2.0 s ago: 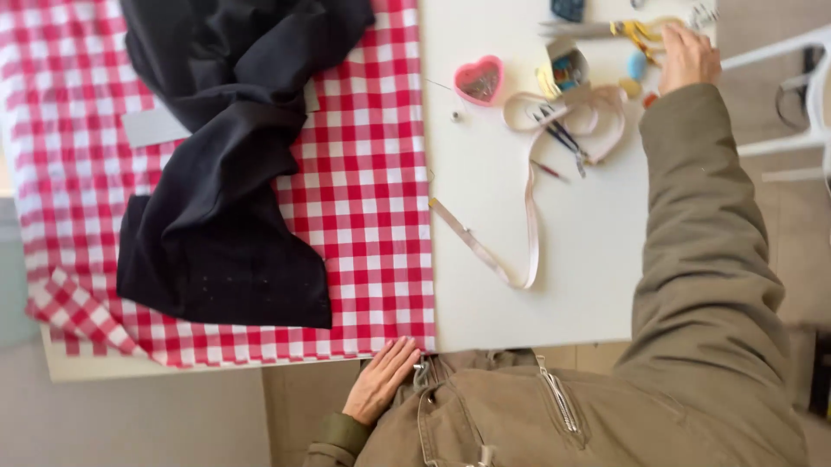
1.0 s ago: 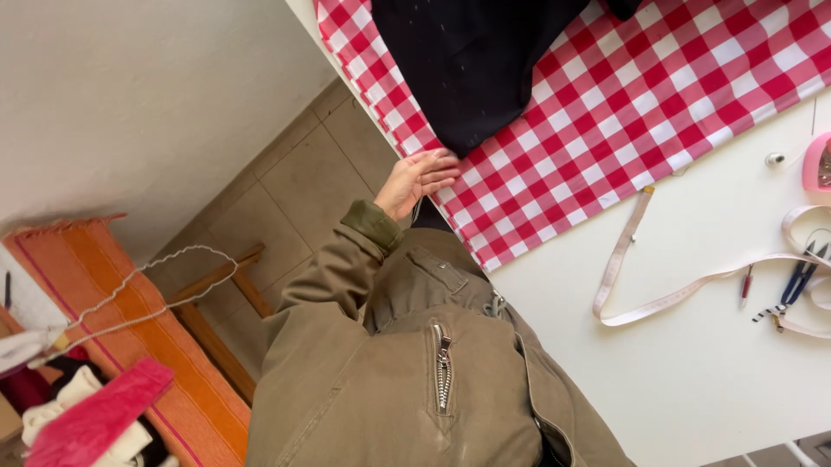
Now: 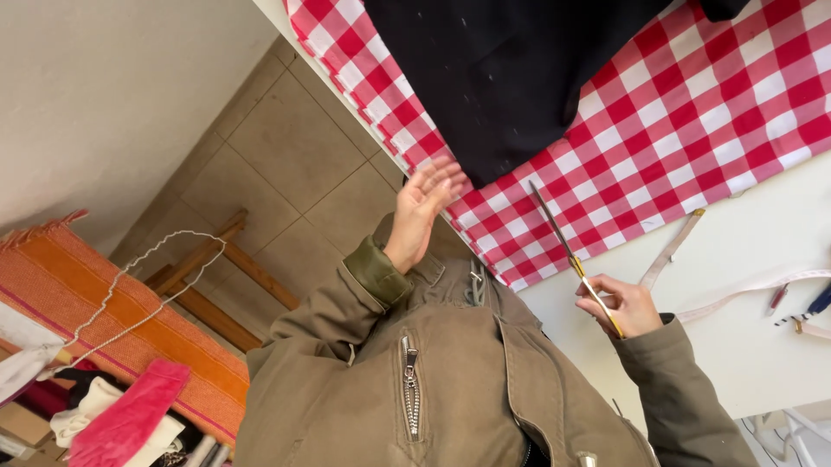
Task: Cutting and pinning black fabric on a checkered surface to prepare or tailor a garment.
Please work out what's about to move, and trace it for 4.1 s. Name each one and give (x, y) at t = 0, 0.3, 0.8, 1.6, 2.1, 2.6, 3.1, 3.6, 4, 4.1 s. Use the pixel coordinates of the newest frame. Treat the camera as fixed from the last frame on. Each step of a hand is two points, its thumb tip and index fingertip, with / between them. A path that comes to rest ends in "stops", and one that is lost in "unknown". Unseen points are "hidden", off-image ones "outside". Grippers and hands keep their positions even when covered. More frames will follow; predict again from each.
gold-handled scissors: (574, 262) (546, 236) (526, 210) (528, 216) (529, 212) (530, 204) (528, 196) (527, 193) (528, 192) (526, 186)
black fabric garment: (500, 65) (493, 70) (494, 65) (491, 68) (493, 66) (501, 67) (506, 65) (512, 65) (517, 64) (520, 64)
left hand: (446, 181)/(449, 159) (481, 177)/(486, 181) (495, 173)/(500, 177) (494, 173)/(498, 177) (495, 174)/(499, 181) (500, 176)/(501, 182) (501, 179)/(499, 188) (503, 184)/(495, 194) stops
right hand: (575, 301)/(578, 291) (546, 275)/(549, 266) (524, 252)/(530, 244) (524, 254)/(531, 250) (525, 249)/(534, 240) (524, 241)/(534, 235) (523, 234)/(532, 229) (520, 229)/(530, 224) (524, 229)/(532, 224) (521, 223)/(528, 215)

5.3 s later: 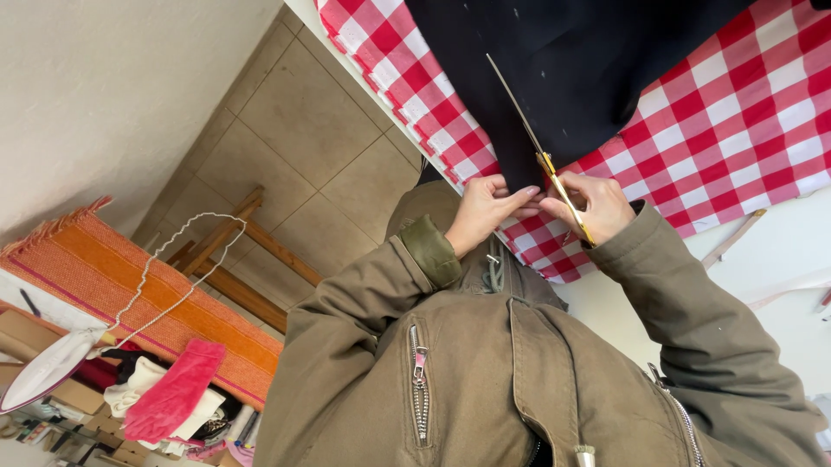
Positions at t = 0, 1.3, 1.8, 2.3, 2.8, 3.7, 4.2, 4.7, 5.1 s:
gold-handled scissors: (545, 161) (538, 142) (536, 135) (532, 126) (527, 118) (528, 107) (528, 94) (528, 79) (532, 92)
black fabric garment: (558, 65) (571, 56) (574, 55) (583, 48) (587, 46) (593, 47) (594, 54) (596, 48) (611, 31)
left hand: (529, 188)/(534, 188) (531, 192)/(538, 191) (535, 196)/(543, 192) (536, 199)/(543, 197) (539, 202)/(545, 200) (542, 205)/(548, 205) (546, 206)/(551, 206) (542, 205)/(547, 202) (443, 44)/(433, 2)
right hand: (541, 204)/(551, 196) (535, 186)/(547, 190) (531, 178)/(547, 180) (526, 170)/(544, 173) (521, 162)/(534, 162) (523, 151)/(540, 162) (523, 140)/(538, 149) (521, 127)/(540, 143) (530, 137)/(546, 151)

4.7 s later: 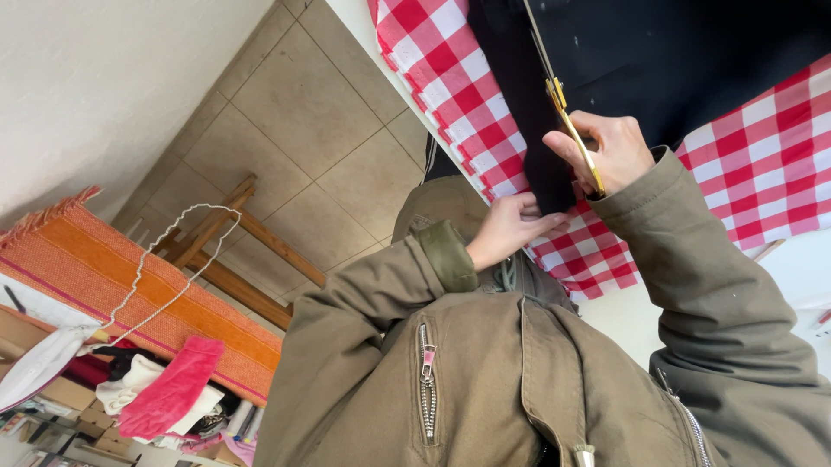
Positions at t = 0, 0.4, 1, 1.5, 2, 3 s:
gold-handled scissors: (556, 93) (564, 106) (563, 130) (567, 129) (571, 136) (565, 118)
black fabric garment: (623, 65) (643, 52) (645, 49) (647, 57) (651, 61) (647, 66)
left hand: (560, 218)/(564, 215) (477, 56)/(467, 13) (504, 42)/(501, 30) (513, 54)/(517, 41) (521, 62)/(525, 48) (524, 72)/(526, 62)
right hand: (547, 140)/(564, 157) (554, 151)/(569, 165) (553, 182)/(563, 188) (552, 188)/(565, 192) (554, 192)/(564, 195) (542, 176)/(552, 181)

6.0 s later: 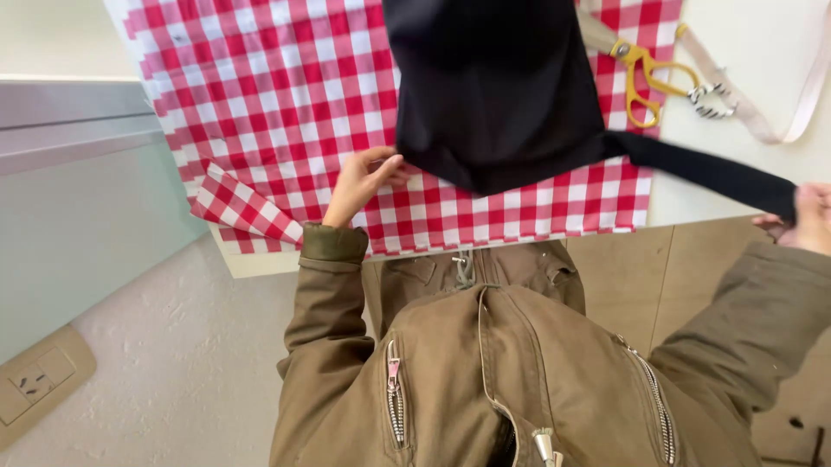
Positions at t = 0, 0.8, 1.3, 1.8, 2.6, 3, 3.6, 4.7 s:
black fabric garment: (493, 84) (502, 111) (478, 104) (485, 118) (479, 115) (471, 121) (463, 128) (463, 137)
black fabric strip: (712, 173) (730, 163) (630, 129) hidden hidden hidden hidden hidden
left hand: (399, 157)/(404, 150) (419, 202)/(432, 192) (411, 177)/(390, 164) (416, 192)/(404, 192) (424, 187)/(411, 184) (434, 190)/(416, 169) (424, 190)/(411, 182) (421, 198)/(410, 190)
right hand: (811, 193)/(806, 191) (827, 151)/(814, 152) (644, 185)/(664, 165) (576, 151)/(577, 141) (595, 135)/(598, 144) (570, 146)/(580, 145) (562, 148)/(569, 144) (556, 158)/(545, 145)

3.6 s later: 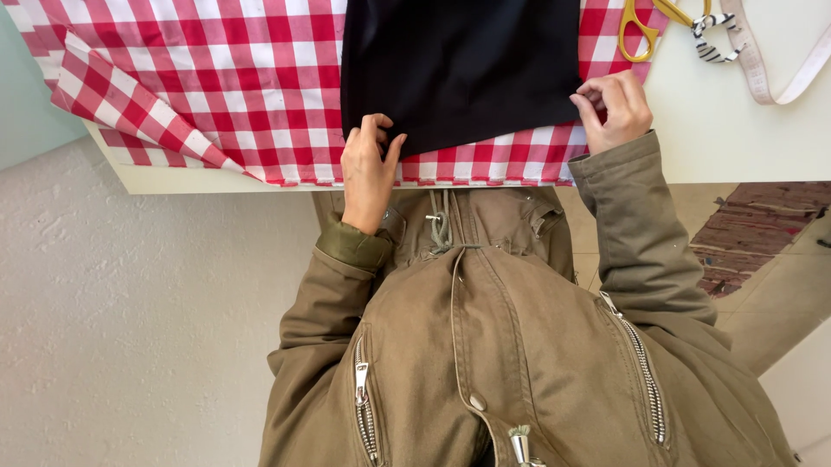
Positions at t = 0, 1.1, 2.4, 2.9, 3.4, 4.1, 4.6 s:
black fabric garment: (461, 65) (460, 79) outside outside outside outside (409, 78)
left hand: (402, 135)/(387, 125) (398, 146)/(385, 136) (488, 180)/(493, 131) (415, 141)/(417, 117) (478, 131)/(479, 112) (490, 140)/(499, 117) (368, 128)/(368, 117)
right hand: (576, 98)/(586, 94) (566, 110)/(558, 93) (824, 5)/outside unknown

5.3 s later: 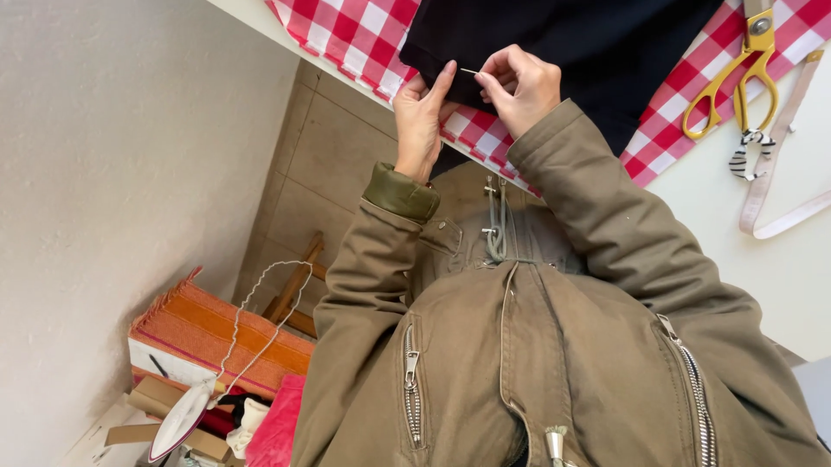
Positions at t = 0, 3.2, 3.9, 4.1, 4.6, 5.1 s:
black fabric garment: (571, 45) (636, 16) (609, 16) (608, 17) (605, 23) (621, 18)
sewing pin: (470, 71) (535, 43) stops
sewing pin: hidden hidden (685, 117) (677, 116) (651, 104) (563, 100)
left hand: (449, 69)/(453, 68) (510, 68)/(508, 56) (510, 71)/(514, 60) (510, 71)/(513, 64) (507, 67)/(515, 77) (506, 68)/(521, 71)
right hand: (480, 74)/(488, 73) outside (696, 123)/(698, 114) (684, 126)/(698, 114) (663, 102)/(668, 91) (571, 102)/(577, 94)

